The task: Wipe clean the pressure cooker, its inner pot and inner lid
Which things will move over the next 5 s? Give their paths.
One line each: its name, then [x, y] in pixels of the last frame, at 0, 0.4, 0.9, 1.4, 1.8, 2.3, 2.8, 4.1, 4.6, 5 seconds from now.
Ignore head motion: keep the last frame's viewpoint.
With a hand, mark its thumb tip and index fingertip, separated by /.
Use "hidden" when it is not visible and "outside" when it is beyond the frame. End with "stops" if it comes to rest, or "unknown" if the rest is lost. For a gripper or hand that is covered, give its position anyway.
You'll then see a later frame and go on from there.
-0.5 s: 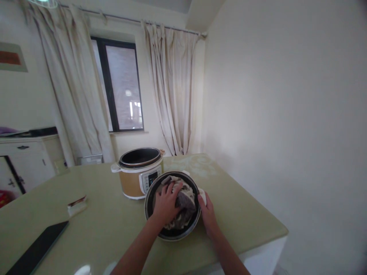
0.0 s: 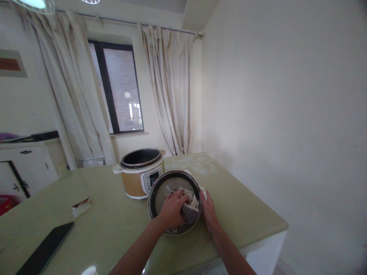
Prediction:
grey and white cleaning cloth: [185, 209] [173, 208] [173, 201] [172, 197] [187, 194] [170, 197] [186, 194] [186, 192] [169, 213] [170, 190]
left hand: [187, 219]/[188, 203] [169, 210]/[176, 192] [167, 202]/[179, 190] [168, 202]/[174, 186] [188, 198]/[186, 185] [165, 202]/[168, 186] [187, 200]/[185, 187] [182, 193]/[184, 181] [162, 214]/[172, 204] [161, 187]/[170, 177]
right hand: [200, 192]/[197, 189] [198, 193]/[194, 189] [198, 193]/[195, 189] [195, 195]/[194, 190] [196, 196]/[195, 191] [195, 195]/[194, 191] [196, 196]/[195, 191] [195, 197]/[195, 191] stops

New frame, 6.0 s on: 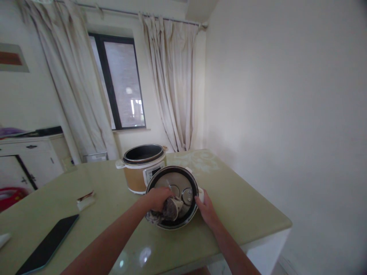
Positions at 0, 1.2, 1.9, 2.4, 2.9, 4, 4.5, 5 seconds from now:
grey and white cleaning cloth: hidden [179, 212] [170, 190] [187, 196] hidden [186, 185] [169, 190] [169, 214]

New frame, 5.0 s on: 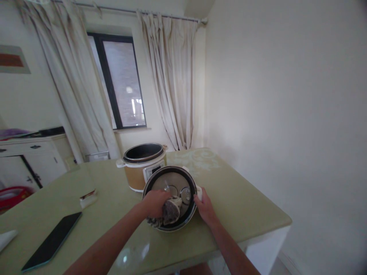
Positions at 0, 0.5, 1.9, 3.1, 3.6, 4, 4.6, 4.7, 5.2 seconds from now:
grey and white cleaning cloth: [169, 211] [181, 213] hidden [172, 209] [169, 190] [187, 186] [168, 190] [167, 195] [175, 215]
left hand: [164, 212]/[169, 202] [176, 215]/[180, 206] unknown

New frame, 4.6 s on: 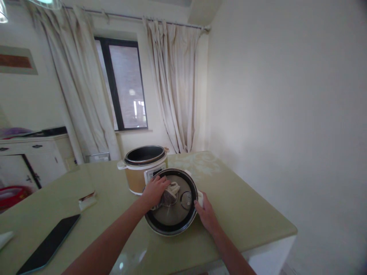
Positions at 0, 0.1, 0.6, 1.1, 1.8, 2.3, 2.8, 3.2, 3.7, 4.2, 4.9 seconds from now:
grey and white cleaning cloth: [169, 194] [167, 199] [176, 220] [179, 219] [176, 188] [186, 201] [166, 193] [191, 186] [168, 185] [163, 214] [182, 230]
left hand: [161, 189]/[169, 185] [160, 194]/[168, 189] [169, 216]/[177, 211] [172, 216]/[184, 209] [167, 183]/[175, 178] [183, 201]/[189, 194] [159, 186]/[165, 183] [184, 183]/[188, 173] [164, 180]/[170, 177] [154, 217]/[160, 201] [177, 228]/[185, 217]

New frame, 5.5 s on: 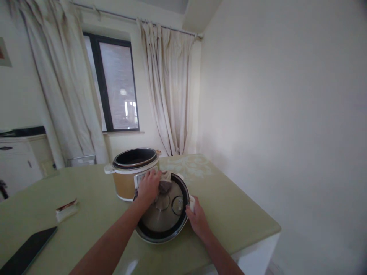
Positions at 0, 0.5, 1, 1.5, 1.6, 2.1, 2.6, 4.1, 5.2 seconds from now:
grey and white cleaning cloth: [163, 185] [182, 202] [156, 191] [168, 230] [177, 227] [169, 228] [151, 215] [162, 195] [175, 228]
left hand: [155, 180]/[161, 175] [178, 199]/[183, 193] [146, 187]/[155, 180] [159, 234]/[168, 215] [168, 231]/[177, 214] [157, 254]/[169, 210] [133, 228]/[154, 206] [153, 192]/[163, 181] [172, 220]/[182, 211]

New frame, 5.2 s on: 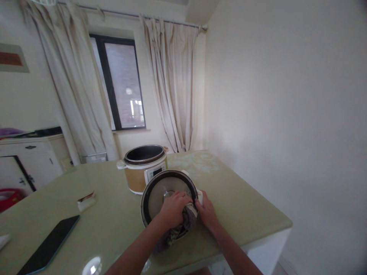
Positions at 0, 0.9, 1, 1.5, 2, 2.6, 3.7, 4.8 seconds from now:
round pressure cooker lid: [170, 204] [171, 202] [169, 204] [169, 206] [178, 200] [179, 200] [174, 199] [173, 200]
grey and white cleaning cloth: [185, 220] [191, 202] [188, 205] [183, 191] [170, 192] [188, 213] [173, 206] [180, 179]
left hand: [181, 213]/[190, 204] [187, 206]/[193, 195] [183, 208]/[192, 197] [172, 194]/[183, 182] [159, 192]/[169, 177] [186, 237]/[187, 201] [168, 221]/[173, 196] [178, 181]/[176, 169]
right hand: [195, 199]/[195, 192] [195, 200]/[194, 196] [195, 199]/[194, 195] [194, 199]/[193, 193] [202, 194]/[202, 190] [204, 194]/[205, 189] [197, 201]/[197, 192] [196, 204]/[196, 193]

